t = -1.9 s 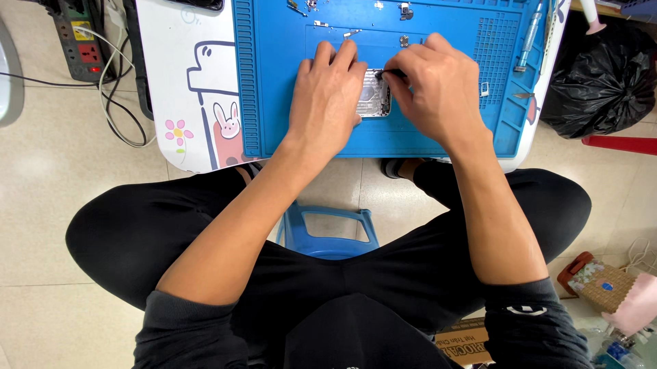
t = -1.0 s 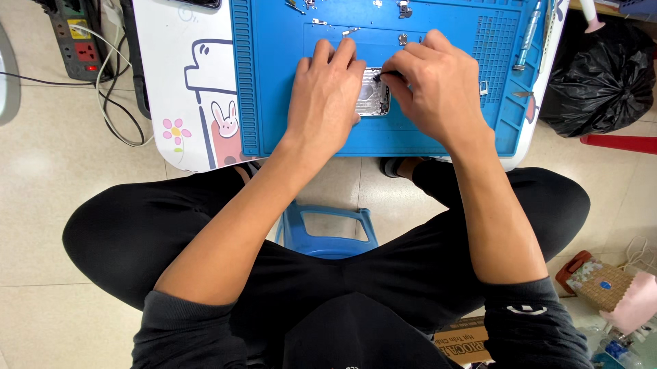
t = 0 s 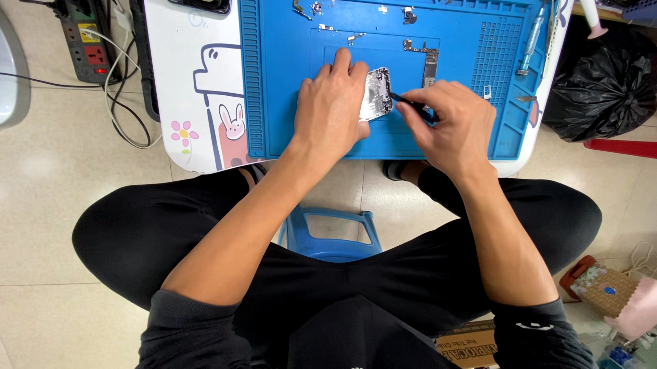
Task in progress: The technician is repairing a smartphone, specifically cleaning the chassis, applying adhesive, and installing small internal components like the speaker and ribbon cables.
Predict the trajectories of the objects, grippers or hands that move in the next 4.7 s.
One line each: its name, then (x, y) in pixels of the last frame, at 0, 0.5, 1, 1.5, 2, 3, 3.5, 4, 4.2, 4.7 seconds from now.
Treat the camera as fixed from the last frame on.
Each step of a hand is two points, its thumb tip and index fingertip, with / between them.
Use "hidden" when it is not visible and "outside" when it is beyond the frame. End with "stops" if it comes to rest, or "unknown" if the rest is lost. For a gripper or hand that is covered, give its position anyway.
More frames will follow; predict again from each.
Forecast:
black plastic pry tool: (416, 107) (401, 106) (398, 107) (397, 106) (398, 104) (401, 95) stops
left hand: (360, 129)/(357, 79) (367, 128)/(357, 95) stops
right hand: (400, 100)/(405, 101) (393, 99)/(395, 101) (389, 97)/(393, 104) (389, 98)/(394, 105) (386, 95)/(393, 102) (389, 87)/(393, 89) (386, 90)/(390, 95) stops

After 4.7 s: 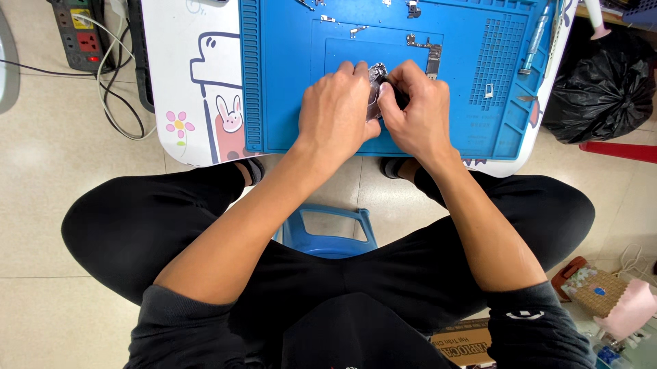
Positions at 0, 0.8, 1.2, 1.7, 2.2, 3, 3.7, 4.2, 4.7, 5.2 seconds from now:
silver phone chassis: (373, 93) (373, 94) (373, 94) (373, 94) (378, 93) (404, 95) stops
black plastic pry tool: (399, 94) (399, 95) (399, 94) (402, 96) (401, 73) (415, 79) (414, 77) (408, 80) (393, 80) (419, 104)
left hand: (365, 122)/(356, 93) (365, 122)/(356, 93) (366, 122)/(357, 93) (365, 123)/(356, 93) (363, 121)/(364, 69) (404, 60)/(406, 66) (398, 58)/(404, 55) (400, 60)/(404, 54) (394, 55)/(403, 54) (428, 81)/(435, 76)
right hand: (389, 85)/(394, 94) (389, 85)/(394, 94) (389, 86)/(393, 94) (391, 88)/(397, 96) (404, 71)/(402, 81) (414, 67)/(408, 79) (415, 65)/(409, 76) (402, 69)/(395, 82) (565, 61)/(561, 65) (531, 93)/(538, 97)

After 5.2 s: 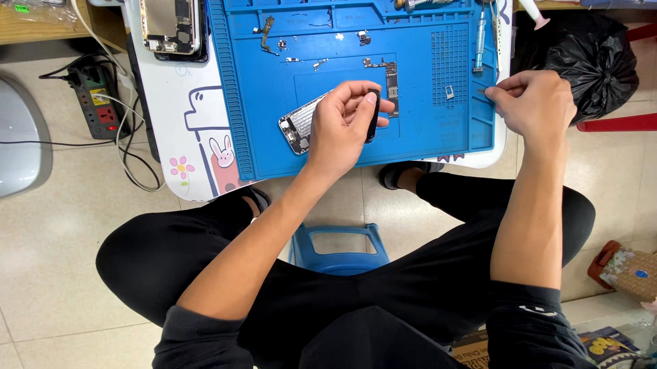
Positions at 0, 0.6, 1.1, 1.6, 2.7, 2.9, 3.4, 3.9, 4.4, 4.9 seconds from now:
black plastic pry tool: (373, 115) (364, 113) (353, 113) (354, 116) (356, 123) (356, 120) (359, 121) (359, 122) (355, 122) (355, 117)
small metal blade: (487, 93) (444, 86) (365, 94) (366, 99) (367, 104) (367, 97) (369, 98) (368, 98) (364, 98) (370, 93)
left hand: (374, 95)/(381, 90) (365, 96)/(372, 95) (354, 98)/(360, 89) (359, 103)/(362, 89) (363, 109)/(365, 96) (364, 107)/(365, 93) (367, 108)/(370, 96) (365, 106)/(368, 96) (362, 109)/(365, 96) (361, 103)/(363, 93)
right hand: (488, 88)/(496, 90) (440, 77)/(450, 79) (369, 92)/(369, 90) (371, 98)/(370, 98) (371, 103)/(373, 104) (370, 99)/(373, 98) (369, 99)/(372, 101) (370, 100)/(372, 102) (366, 98)/(366, 103) (371, 92)/(371, 89)

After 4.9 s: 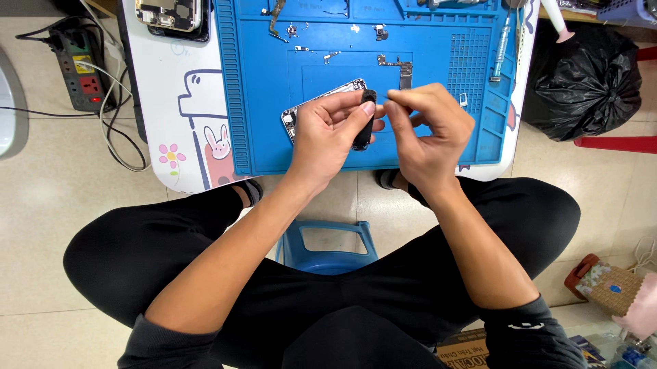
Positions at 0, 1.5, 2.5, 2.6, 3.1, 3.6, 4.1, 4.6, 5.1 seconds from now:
small metal blade: (388, 99) (385, 109) stops
left hand: (374, 108)/(376, 96) (380, 111)/(387, 100) (373, 110)/(382, 115) (373, 110)/(382, 116) (373, 111)/(379, 120) (372, 110)/(381, 114) (376, 110)/(383, 112) (376, 109)/(384, 115) (375, 111)/(379, 119)
right hand: (388, 98)/(388, 96) (388, 112)/(387, 119) (386, 115)/(392, 138) (386, 115)/(392, 139) (385, 114)/(388, 138) (384, 117)/(389, 140) stops

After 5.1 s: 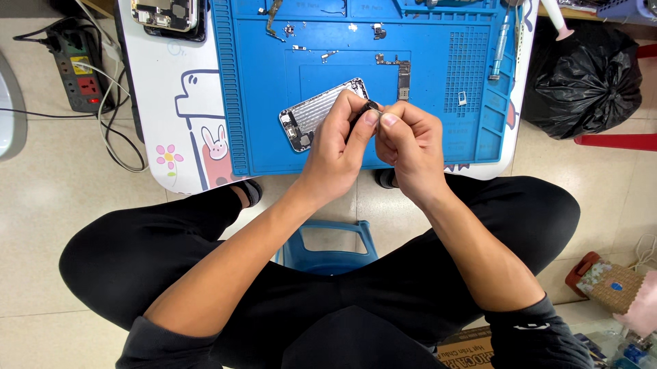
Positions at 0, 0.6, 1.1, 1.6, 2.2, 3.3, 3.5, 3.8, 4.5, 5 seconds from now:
left hand: (371, 110)/(376, 118) (373, 110)/(376, 121) (373, 110)/(377, 116) (374, 111)/(380, 116) (372, 112)/(371, 124) (376, 112)/(375, 126) (383, 116)/(381, 131) (384, 115)/(386, 133) (384, 113)/(387, 128) (389, 116)/(393, 129)
right hand: (383, 115)/(390, 142) (384, 116)/(387, 141) (383, 114)/(383, 142) (385, 115)/(389, 141) (384, 115)/(389, 141) (389, 112)/(398, 138) (393, 111)/(400, 137) (391, 111)/(395, 137) (396, 110)/(395, 139) (396, 109)/(392, 137)

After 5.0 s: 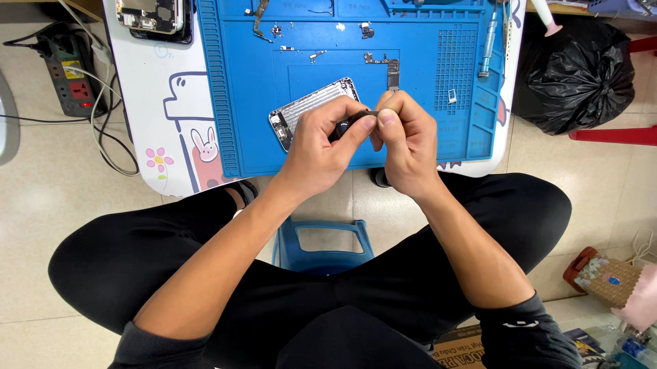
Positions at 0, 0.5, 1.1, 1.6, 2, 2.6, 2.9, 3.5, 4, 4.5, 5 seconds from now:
black plastic pry tool: (347, 124) (333, 112) (327, 117) (337, 98) (349, 112) (353, 118) stops
small metal blade: (374, 113) (390, 106) (379, 117) (385, 95) (371, 103) (371, 109) hidden hidden hidden hidden hidden
left hand: (376, 116)/(381, 129) (373, 116)/(372, 105) (366, 111)/(367, 110) (350, 100)/(360, 94) (361, 113)/(379, 111) (362, 115)/(378, 122) (363, 120)/(381, 124) (360, 120)/(380, 110) (363, 121)/(382, 115) (360, 118)/(378, 106) (360, 119)/(377, 111)
right hand: (383, 109)/(381, 136) (402, 105)/(397, 126) (387, 114)/(392, 133) (395, 98)/(392, 91) (377, 99)/(377, 99) (375, 105)/(374, 110) (375, 108)/(372, 112) (373, 110)/(372, 114) (373, 110)/(373, 111) (370, 109)/(370, 106) (368, 111)/(371, 110)

